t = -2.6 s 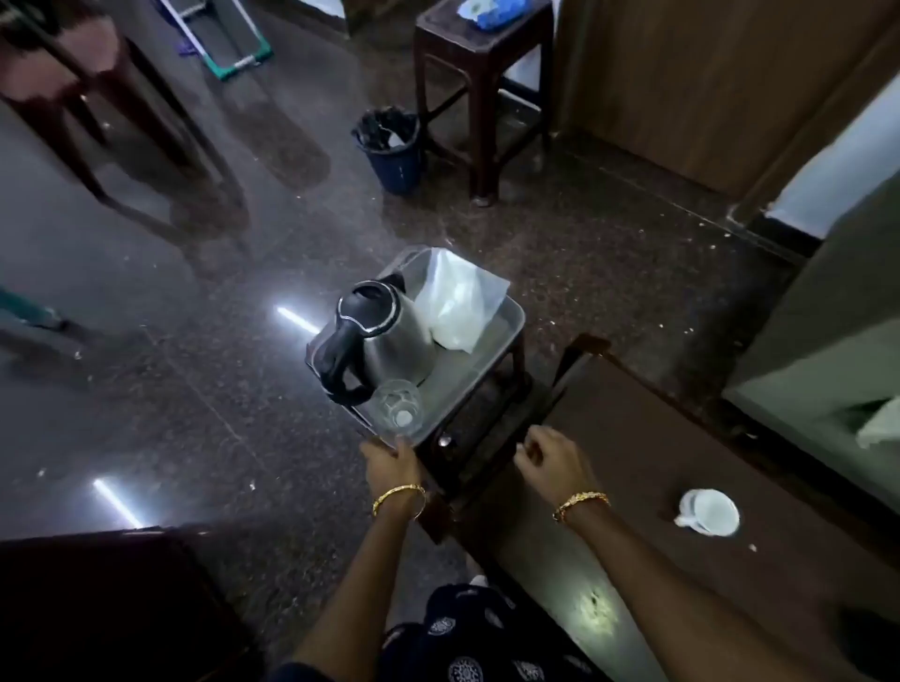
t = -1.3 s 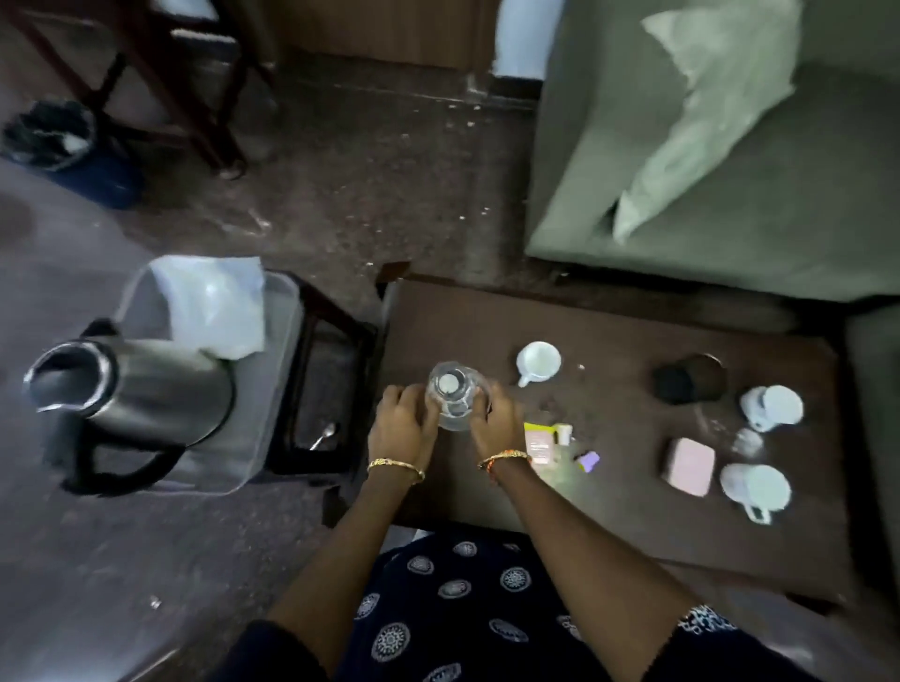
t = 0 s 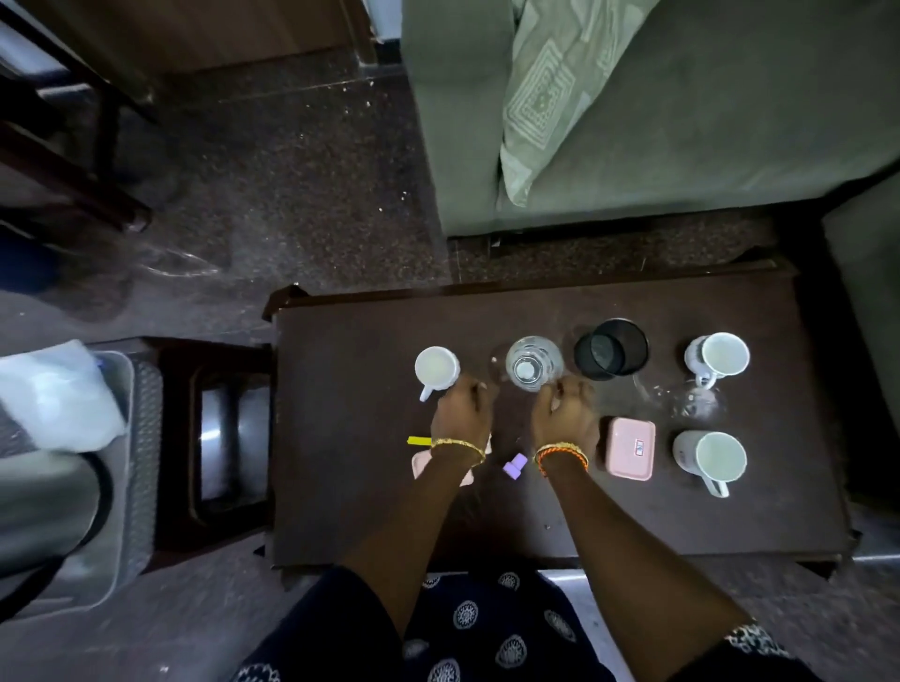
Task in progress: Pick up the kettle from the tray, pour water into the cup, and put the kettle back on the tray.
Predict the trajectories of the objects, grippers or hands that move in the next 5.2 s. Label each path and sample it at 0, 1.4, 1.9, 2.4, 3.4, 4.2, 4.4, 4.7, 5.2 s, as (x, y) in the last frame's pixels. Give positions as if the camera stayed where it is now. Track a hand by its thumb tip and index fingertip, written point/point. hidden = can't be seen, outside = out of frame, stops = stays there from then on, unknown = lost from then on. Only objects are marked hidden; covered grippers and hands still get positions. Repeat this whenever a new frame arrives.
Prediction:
steel kettle with black handle: (45, 518) (51, 495) (46, 497) (17, 488) (500, 427) (596, 429) (600, 424) (605, 424) (619, 437)
left hand: (482, 388)/(482, 394) outside (38, 609)/(57, 604) (44, 593)/(67, 595) (425, 446)/(432, 451) (543, 453)/(536, 459) (566, 453)/(538, 445) (588, 454)/(546, 446) (612, 473)/(570, 468)
right hand: (551, 384)/(553, 389) outside outside outside (495, 430)/(508, 491) (585, 371)/(597, 422) (574, 357)/(584, 401) (576, 348)/(580, 377) (579, 353)/(597, 402)

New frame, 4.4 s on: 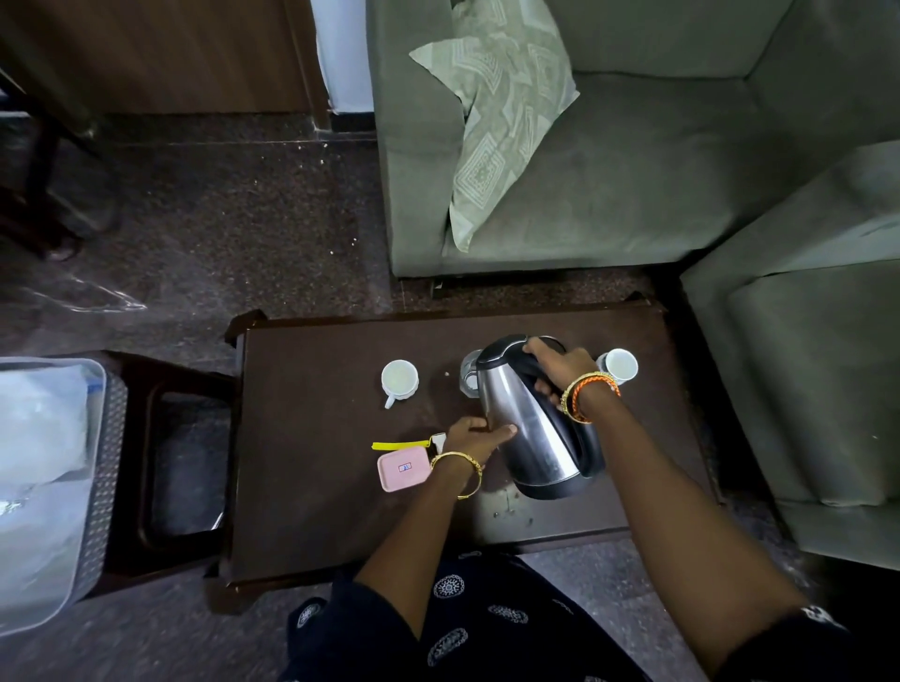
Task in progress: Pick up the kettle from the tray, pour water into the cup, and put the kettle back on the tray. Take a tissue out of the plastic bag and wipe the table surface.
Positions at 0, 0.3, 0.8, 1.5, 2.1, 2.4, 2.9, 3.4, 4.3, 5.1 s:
steel kettle with black handle: (536, 418) (539, 418) (551, 427) (567, 430) (573, 420) (571, 425) (550, 432) (414, 431) outside outside
left hand: (515, 428)/(492, 427) (532, 424)/(498, 429) (551, 430)/(518, 443) (562, 423)/(529, 446) (572, 417)/(542, 433) (569, 420)/(533, 434) (539, 440)/(506, 443) (340, 448)/(346, 457) outside unknown
right hand: (521, 344)/(528, 379) (522, 339)/(524, 365) (525, 341)/(538, 378) (537, 346)/(558, 380) (537, 332)/(561, 373) (540, 340)/(560, 379) (553, 365)/(561, 409) (437, 411)/(440, 460) outside unknown

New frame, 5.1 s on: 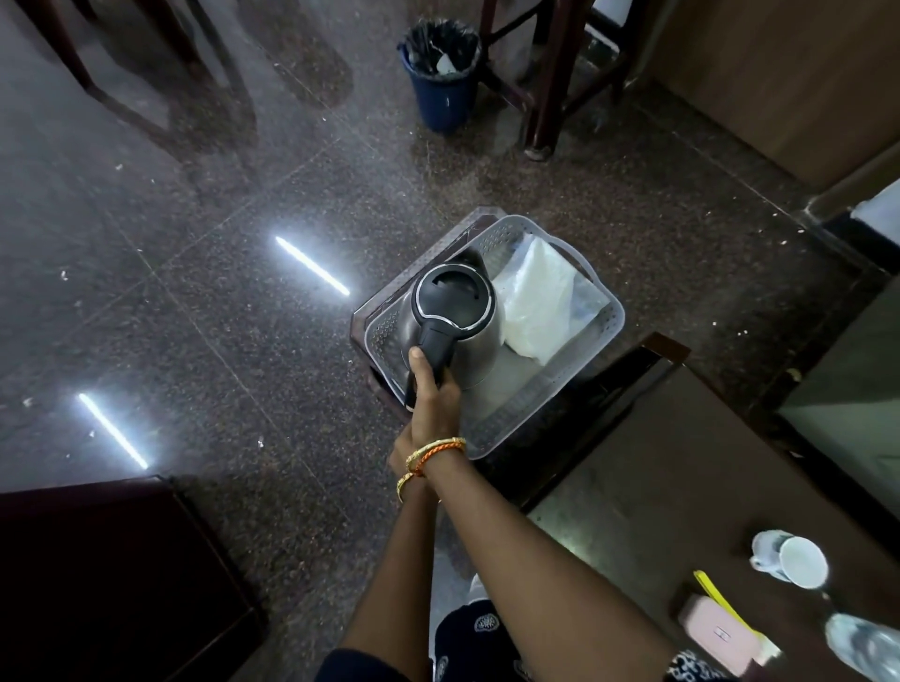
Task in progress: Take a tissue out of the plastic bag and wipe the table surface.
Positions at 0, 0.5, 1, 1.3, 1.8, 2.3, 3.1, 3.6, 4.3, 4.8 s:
clear plastic bag with blue zip: (546, 300) (546, 300) (540, 289) (611, 279) (718, 522) outside outside outside outside outside

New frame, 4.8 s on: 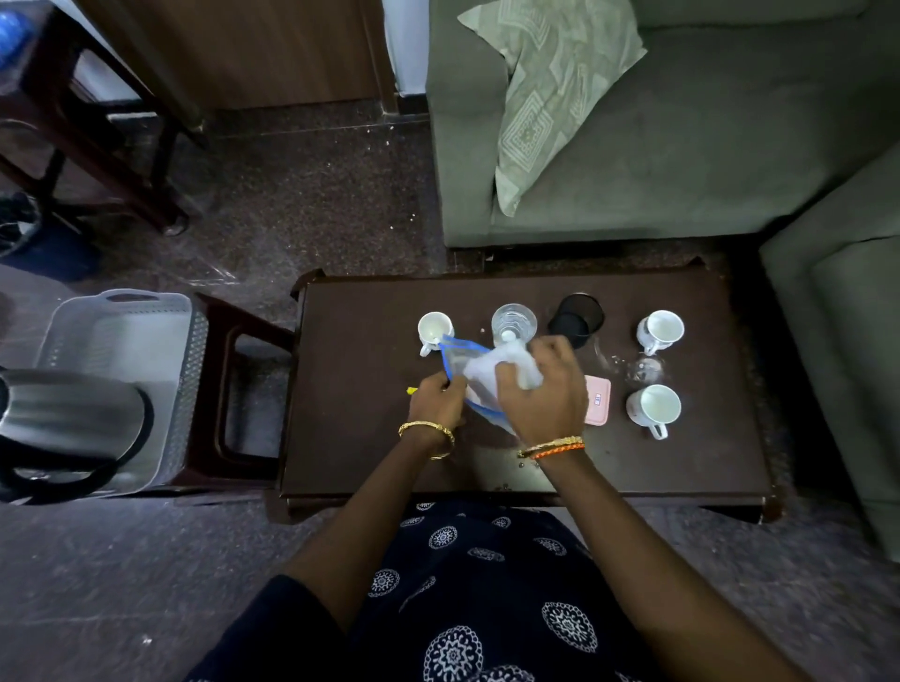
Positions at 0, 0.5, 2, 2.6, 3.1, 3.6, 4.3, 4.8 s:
clear plastic bag with blue zip: (478, 382) (509, 442) (492, 455) stops
white tissue: (503, 368) (595, 408) (540, 367) (539, 393) (546, 384) (581, 366) (612, 349) (611, 314)
left hand: (460, 379)/(468, 394) (484, 428)/(501, 426) (528, 361)/(550, 374) (505, 366)/(520, 379) (495, 353)/(505, 365) (557, 338)/(558, 351) (590, 335)/(581, 335) (592, 330)/(576, 328)
right hand: (507, 357)/(519, 364) (640, 388)/(654, 387) (545, 363)/(548, 362) (580, 374)/(574, 382) (590, 376)/(589, 370) (618, 349)/(614, 354) (639, 341)/(636, 318) (594, 313)/(599, 322)

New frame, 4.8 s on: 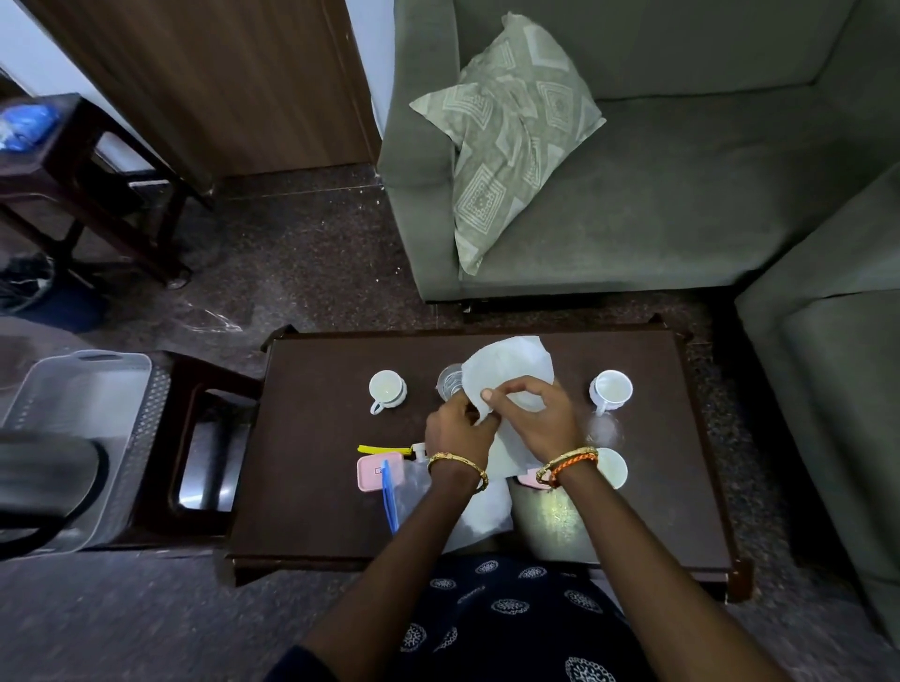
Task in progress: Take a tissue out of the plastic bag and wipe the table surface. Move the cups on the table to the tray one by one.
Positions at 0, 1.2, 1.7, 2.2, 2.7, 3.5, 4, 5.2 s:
white tissue: (509, 387) (515, 465) (540, 351) (528, 357) (529, 364) (529, 369) (522, 364) (522, 364)
left hand: (494, 402)/(484, 398) (498, 452)/(489, 446) (514, 350)/(512, 344) (523, 361)/(511, 360) (522, 368)/(510, 358) (509, 366)/(505, 362) (510, 390)/(503, 380) (609, 401)/(594, 416)
right hand: (485, 388)/(493, 396) (529, 476)/(531, 459) (556, 362)/(557, 357) (541, 367)/(543, 365) (531, 377)/(545, 364) (546, 368)/(541, 364) (573, 379)/(562, 380) (611, 482)/(616, 493)

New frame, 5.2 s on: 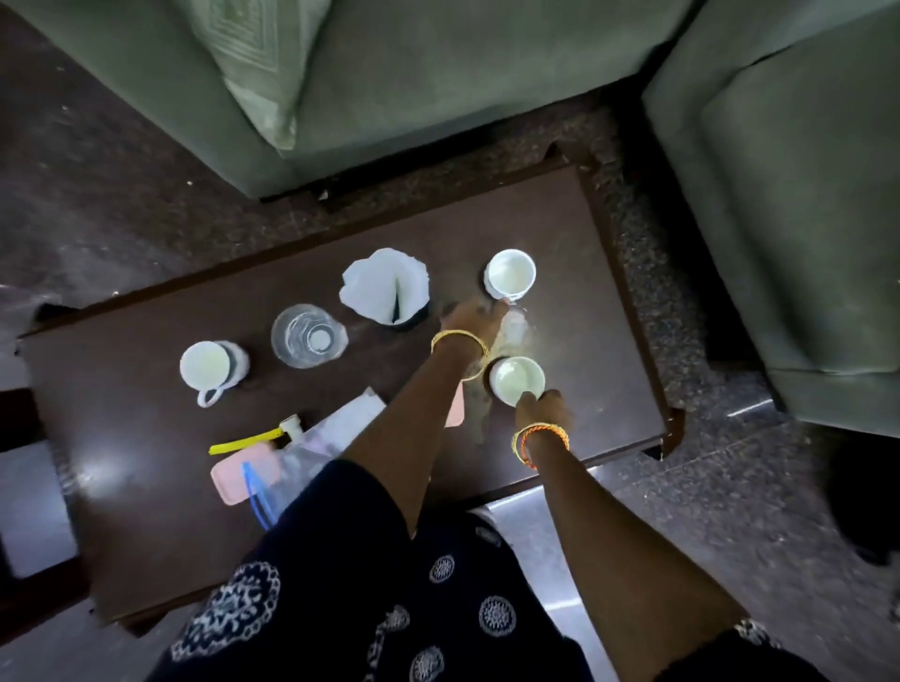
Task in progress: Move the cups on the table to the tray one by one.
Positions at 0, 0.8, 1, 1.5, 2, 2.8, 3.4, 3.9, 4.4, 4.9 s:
small white cup: (212, 367) (212, 367) (212, 367) (212, 367) (212, 367) (212, 367) (212, 367) (212, 367) (173, 390) outside
white patterned cup: (509, 276) (475, 340) (370, 411) outside outside outside outside stops
larger white mug: (516, 380) (539, 370) (446, 399) (23, 505) outside outside stops
left hand: (508, 300)/(494, 321) (453, 358)/(451, 358) (348, 434)/(351, 428) outside outside outside outside (193, 412)/(204, 398) (174, 422)/(191, 416) outside
right hand: (530, 394)/(538, 400) (555, 390)/(560, 394) (470, 419)/(477, 421) (28, 500)/(82, 506) outside outside outside (218, 371)/(243, 355) (181, 382)/(193, 366) outside

